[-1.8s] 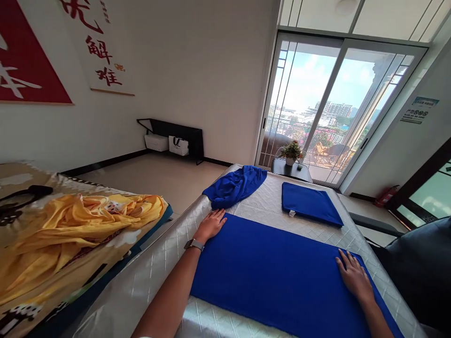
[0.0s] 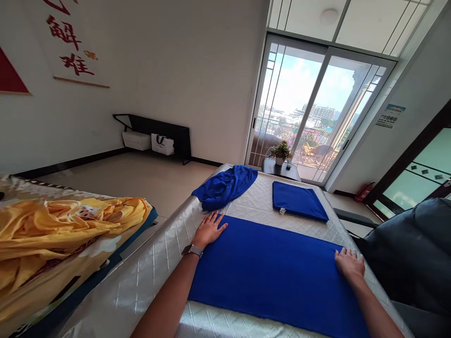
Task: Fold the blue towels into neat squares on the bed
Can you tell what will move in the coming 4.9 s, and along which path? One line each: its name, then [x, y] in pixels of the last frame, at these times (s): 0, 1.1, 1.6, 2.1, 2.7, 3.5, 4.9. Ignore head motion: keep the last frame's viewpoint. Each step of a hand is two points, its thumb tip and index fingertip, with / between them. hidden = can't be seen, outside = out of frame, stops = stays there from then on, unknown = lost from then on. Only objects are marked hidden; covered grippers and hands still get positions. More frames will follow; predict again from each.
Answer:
left hand: [227, 224]/[223, 214] [226, 224]/[223, 213] [217, 252]/[217, 235] [211, 279]/[210, 253] [212, 280]/[210, 253] [204, 272]/[203, 249] [224, 227]/[223, 216]
right hand: [337, 251]/[340, 246] [334, 253]/[339, 246] [334, 254]/[339, 246] [282, 252]/[287, 239] [303, 284]/[309, 267] [353, 307]/[352, 289] [335, 253]/[341, 245]

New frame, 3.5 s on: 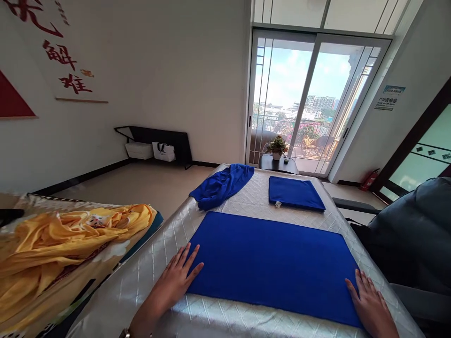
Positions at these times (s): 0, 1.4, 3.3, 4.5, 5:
blue towel with white tag: [273, 257] [273, 257] [269, 257] [229, 256] [223, 259]
left hand: [199, 266]/[198, 246] [219, 224]/[219, 213] unknown
right hand: [348, 291]/[348, 274] [331, 241]/[337, 233] [334, 225]/[337, 228] [212, 216]/[208, 215] [218, 204]/[216, 203]

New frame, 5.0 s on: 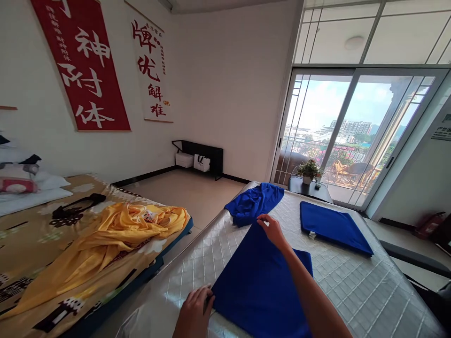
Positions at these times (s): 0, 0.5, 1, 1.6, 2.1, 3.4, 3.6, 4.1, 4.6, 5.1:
blue towel with white tag: [262, 282] [291, 280] [353, 307] [358, 279] [381, 310] [300, 285] [302, 284] [298, 288] stops
left hand: [212, 294]/[214, 296] [237, 248]/[231, 238] [279, 221]/[273, 214] [291, 228]/[284, 219] [318, 253]/[322, 251] [252, 300]/[258, 301] [251, 298]/[255, 298] [247, 300]/[250, 299] [241, 302]/[247, 296] [248, 299]/[256, 292]
right hand: [259, 221]/[256, 220] [351, 237]/[347, 231] [415, 252]/[403, 240] [441, 257]/[429, 251] [441, 249]/[431, 244] [332, 323]/[325, 315] outside outside/[336, 320] outside/[335, 323] outside/[329, 318]

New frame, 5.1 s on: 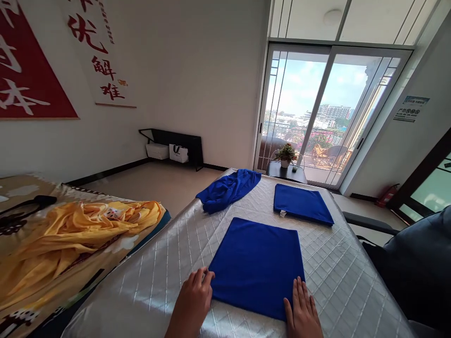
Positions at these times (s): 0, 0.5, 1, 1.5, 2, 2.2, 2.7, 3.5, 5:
left hand: [208, 282]/[218, 275] [270, 289]/[273, 265] [227, 279]/[220, 256] [226, 274]/[218, 254] [275, 260]/[270, 242] [251, 250]/[244, 234] [236, 246]/[228, 232] [273, 237]/[269, 226] [282, 244]/[277, 232]
right hand: [287, 302]/[290, 283] [288, 304]/[290, 285] [289, 300]/[292, 280] [286, 261]/[293, 248] [286, 262]/[292, 249] [286, 261]/[293, 249] [286, 239]/[291, 230] stops

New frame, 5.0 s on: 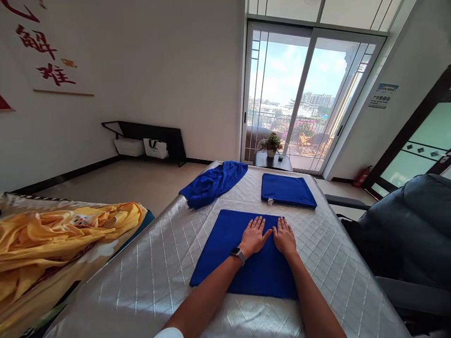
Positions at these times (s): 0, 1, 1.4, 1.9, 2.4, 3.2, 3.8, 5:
left hand: [270, 231]/[265, 220] [229, 224]/[224, 214] [248, 229]/[246, 218] [257, 250]/[254, 233] [231, 253]/[226, 236] [252, 264]/[253, 243] [235, 271]/[233, 248] [262, 251]/[255, 233]
right hand: [275, 228]/[280, 219] [275, 239]/[280, 229] [274, 242]/[280, 231] [274, 242]/[279, 231] [273, 246]/[278, 234] [274, 274]/[279, 256] [274, 275]/[279, 257] [273, 245]/[279, 233]

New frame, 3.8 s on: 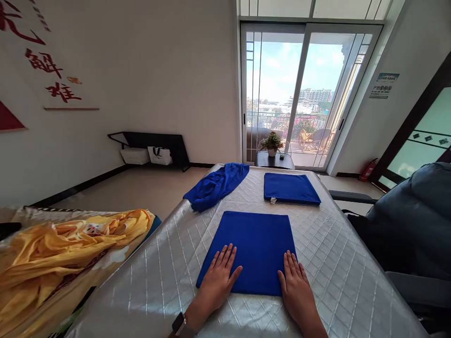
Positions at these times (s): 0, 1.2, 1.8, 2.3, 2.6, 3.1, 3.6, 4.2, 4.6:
left hand: [240, 270]/[238, 248] [266, 249]/[258, 232] [233, 236]/[226, 223] [232, 236]/[225, 224] [232, 236]/[225, 224] [277, 233]/[273, 219] [239, 221]/[234, 212] unknown
right hand: [280, 273]/[284, 255] [277, 243]/[282, 231] [277, 243]/[283, 230] [275, 226]/[280, 216] [276, 225]/[281, 217] [277, 227]/[279, 218] [277, 225]/[281, 216] [277, 230]/[281, 221] [277, 236]/[282, 225]

